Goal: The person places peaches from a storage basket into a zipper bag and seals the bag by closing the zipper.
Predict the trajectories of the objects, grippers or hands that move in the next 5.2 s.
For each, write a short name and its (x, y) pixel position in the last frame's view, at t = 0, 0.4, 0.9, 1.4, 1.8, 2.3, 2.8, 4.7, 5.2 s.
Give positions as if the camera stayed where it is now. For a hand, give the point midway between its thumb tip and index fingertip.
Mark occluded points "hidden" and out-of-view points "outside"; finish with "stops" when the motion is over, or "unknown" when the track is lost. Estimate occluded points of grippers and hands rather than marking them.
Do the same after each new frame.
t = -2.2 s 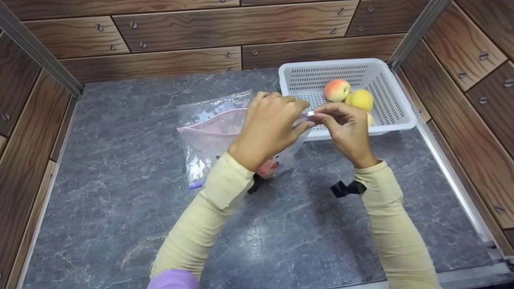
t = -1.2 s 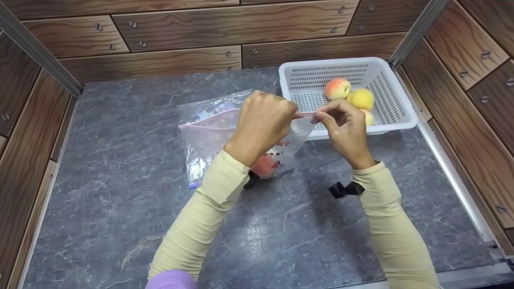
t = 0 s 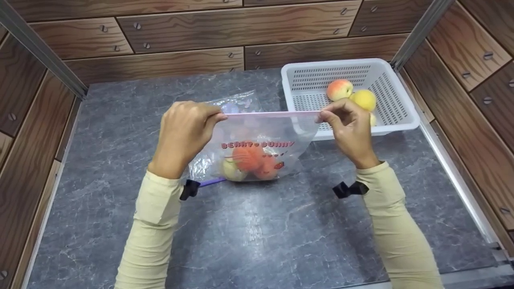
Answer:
pink-zipper bag with three peaches: (257, 146) (257, 146) (257, 146) (257, 147) (255, 147) (252, 149) (250, 154) (170, 140) (171, 145)
left hand: (233, 122) (216, 120) (212, 120) (213, 121) (213, 120) (218, 167) (255, 178) unknown
right hand: (327, 118) (329, 118) (329, 118) (316, 97) (269, 121) (272, 125) (266, 129) (198, 170) (198, 177)

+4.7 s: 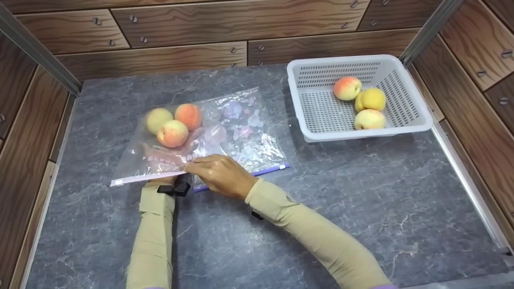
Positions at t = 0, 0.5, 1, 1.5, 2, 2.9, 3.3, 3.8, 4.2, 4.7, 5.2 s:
pink-zipper bag with three peaches: (170, 143) (171, 147) (173, 150) (176, 151) (176, 152) (170, 152) (169, 149) (168, 151) (170, 153) stops
purple-zipper patterned bag: (237, 135) (237, 135) (237, 135) (237, 135) (237, 135) (244, 142) (245, 139) (253, 145) (260, 151) (264, 153) (265, 155)
right hand: (200, 174) (201, 181) (211, 186) (245, 174) (267, 176) (271, 176) (272, 177) (288, 182) (295, 185) (301, 187) (304, 182)

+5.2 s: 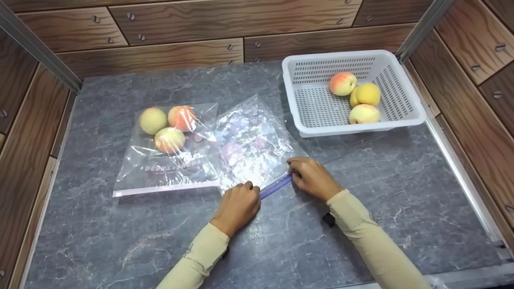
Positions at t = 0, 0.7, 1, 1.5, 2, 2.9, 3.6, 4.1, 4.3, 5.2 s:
purple-zipper patterned bag: (254, 147) (250, 156) (244, 164) (238, 163) (237, 160) (249, 158) (250, 159) (252, 156) (253, 155) (251, 160)
left hand: (262, 197) (278, 199) (280, 195) (282, 180) (279, 158) (250, 154) (240, 155) (268, 153) (269, 153) (270, 160)
right hand: (299, 177) (305, 154) (296, 157) (282, 158) (280, 157) (298, 150) (308, 146) (296, 149) (303, 138) (363, 87)

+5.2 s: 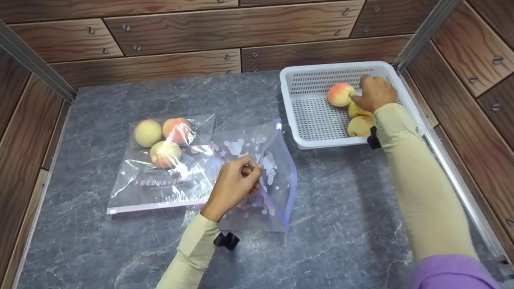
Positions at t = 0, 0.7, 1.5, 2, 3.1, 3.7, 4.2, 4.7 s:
pale yellow-pink peach: (361, 127) (356, 128) (357, 114) (328, 100) (274, 164) (269, 170) (262, 175) (258, 178)
right hand: (361, 99) (358, 127) (354, 107) (331, 99) (283, 163) (270, 173) (269, 174) (263, 179)

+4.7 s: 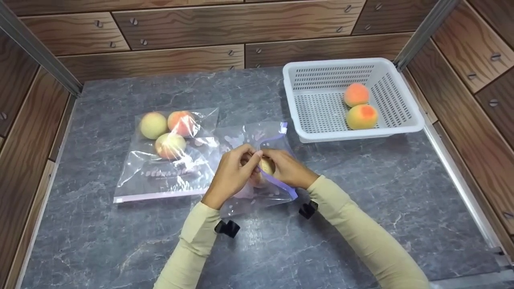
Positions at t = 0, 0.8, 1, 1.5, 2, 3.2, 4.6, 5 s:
yellow peach: (362, 117) (362, 117) (362, 117) (362, 117) (362, 117) (363, 107) (296, 141) (281, 165)
right hand: (265, 170) (267, 171) (279, 161) (335, 86) (361, 93) (363, 110) (306, 135) (291, 158)

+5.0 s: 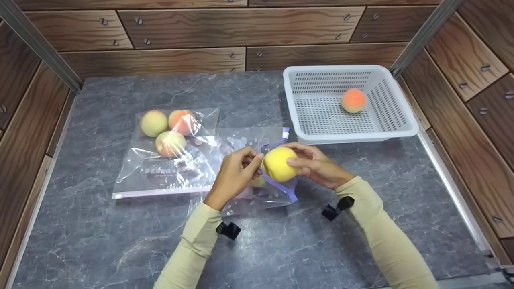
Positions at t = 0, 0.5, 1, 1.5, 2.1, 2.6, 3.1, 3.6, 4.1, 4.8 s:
yellow peach: (281, 164) (279, 173) (271, 185) (268, 190) stops
right hand: (290, 158) (284, 169) (278, 178) (274, 186) (270, 184) (286, 174) (326, 103) (353, 75) (356, 88) (349, 105)

